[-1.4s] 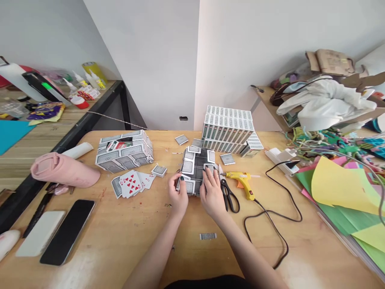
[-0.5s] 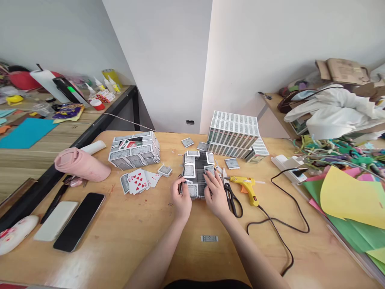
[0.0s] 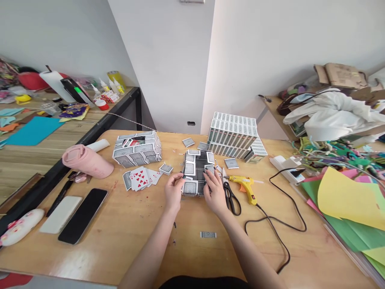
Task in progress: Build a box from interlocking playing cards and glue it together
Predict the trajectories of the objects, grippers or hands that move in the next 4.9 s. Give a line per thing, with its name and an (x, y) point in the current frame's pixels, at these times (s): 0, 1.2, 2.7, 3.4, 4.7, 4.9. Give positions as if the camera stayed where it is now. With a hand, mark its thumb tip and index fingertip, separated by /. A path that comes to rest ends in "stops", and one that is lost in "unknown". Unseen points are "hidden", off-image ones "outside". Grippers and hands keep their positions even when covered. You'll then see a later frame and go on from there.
playing card with gray back: (154, 177) (153, 173) (223, 183) (215, 193) (198, 204) (198, 203)
left hand: (184, 178)/(183, 176) (156, 179)/(156, 173) (199, 193)/(198, 195) (201, 190)/(198, 196) (201, 194)/(199, 199) (201, 194)/(198, 198)
right hand: (208, 186)/(202, 174) (208, 185)/(202, 175) (221, 188)/(221, 188) (218, 203)/(212, 206) (212, 208)/(203, 206) (210, 207)/(203, 206)

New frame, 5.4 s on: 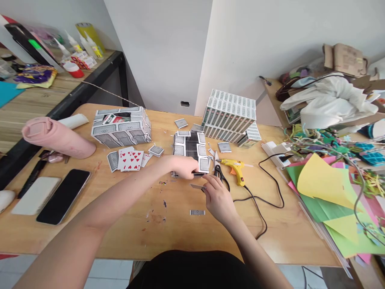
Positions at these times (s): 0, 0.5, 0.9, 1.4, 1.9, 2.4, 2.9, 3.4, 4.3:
playing card with gray back: (199, 187) (189, 190) (189, 191) (197, 192) (210, 173) (202, 173) stops
left hand: (190, 176)/(189, 180) (194, 175)/(193, 179) (194, 173)/(193, 176) (196, 172)/(196, 175) (193, 172)/(192, 176) (188, 178)/(189, 180) (186, 179)/(191, 181) (185, 178)/(192, 180) (197, 173)/(192, 176)
right hand: (208, 191)/(201, 191) (202, 195)/(195, 195) (201, 196)/(195, 196) (205, 196)/(199, 196) (215, 177)/(216, 177) (212, 175)/(209, 176) (212, 175)/(208, 176) (213, 179)/(207, 179) (207, 174)/(207, 176)

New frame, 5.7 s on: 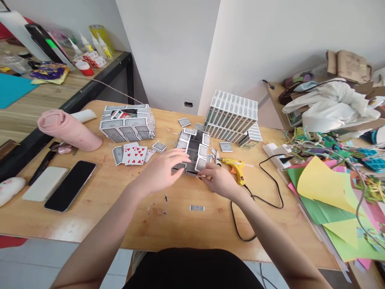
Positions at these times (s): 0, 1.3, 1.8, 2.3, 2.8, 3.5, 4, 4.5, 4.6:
left hand: (182, 169)/(189, 165) (187, 176)/(188, 178) (187, 175)/(192, 172) (188, 169)/(190, 170) (188, 170)/(189, 171) (189, 180)/(190, 177) (190, 183)/(195, 174) (194, 178)/(196, 177) (194, 178)/(196, 177)
right hand: (203, 177)/(199, 177) (200, 178)/(199, 181) (201, 172)/(200, 177) stops

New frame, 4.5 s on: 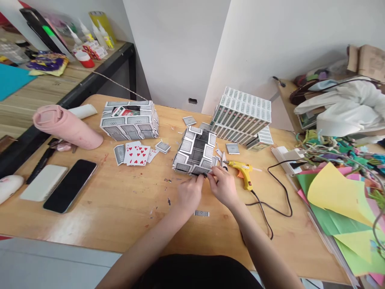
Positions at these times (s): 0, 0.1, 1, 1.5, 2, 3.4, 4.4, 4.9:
left hand: (200, 181)/(201, 181) (199, 182)/(201, 180) (195, 181)/(191, 179) (194, 178)/(194, 178) stops
right hand: (210, 174)/(209, 179) (209, 175)/(208, 179) (205, 173)/(203, 175) (206, 173)/(202, 175) (208, 173)/(204, 172) (205, 172)/(203, 174) stops

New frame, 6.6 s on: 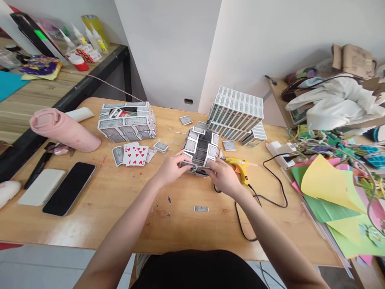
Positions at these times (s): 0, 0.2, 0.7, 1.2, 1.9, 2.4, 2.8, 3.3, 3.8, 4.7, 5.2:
unfinished playing-card box: (199, 151) (199, 150) (200, 151) (200, 151) (201, 148) (201, 148) (200, 150) (201, 149) (198, 150) (189, 159) (188, 158)
left hand: (191, 167)/(192, 164) (191, 165)/(191, 166) (192, 163)/(189, 166) (192, 163)/(189, 166) (198, 172)/(202, 163) (199, 168)/(199, 169) (199, 170)/(197, 172) (199, 169)/(201, 165) (196, 166)/(183, 146) (174, 179)/(173, 165) (166, 178)/(182, 170)
right hand: (206, 169)/(209, 173) (208, 166)/(205, 168) (207, 166)/(207, 169) (207, 169)/(206, 171) (206, 170)/(204, 173) (207, 169)/(204, 171) (208, 169)/(204, 174) (207, 170)/(208, 170) (208, 163)/(212, 154) (203, 180)/(202, 164) (209, 173)/(196, 168)

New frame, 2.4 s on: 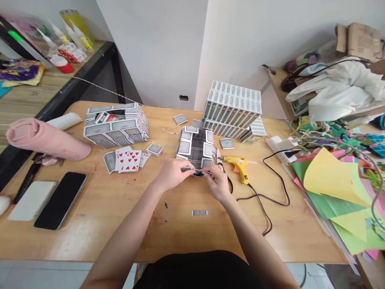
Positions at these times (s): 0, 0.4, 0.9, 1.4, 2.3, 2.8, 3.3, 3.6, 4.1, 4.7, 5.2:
unfinished playing-card box: (195, 151) (195, 152) (195, 152) (193, 153) (183, 163) (182, 163) (181, 160) (181, 160) (182, 160) (181, 153) (182, 152)
left hand: (194, 171)/(195, 172) (194, 173)/(193, 175) (194, 173)/(196, 168) (191, 169)/(177, 148) (169, 185)/(167, 170) (160, 185)/(176, 176) (153, 176)/(152, 174) (156, 183)/(155, 169) (171, 201)/(179, 193) (171, 183)/(180, 169) (173, 172)/(182, 171)
right hand: (203, 172)/(200, 174) (204, 172)/(201, 177) (203, 173)/(204, 173) (204, 166)/(208, 155) (199, 184)/(197, 167) (205, 176)/(192, 172) (203, 177)/(200, 170) (204, 181)/(201, 168) (198, 199)/(185, 192) (192, 181)/(187, 166) (194, 173)/(186, 173)

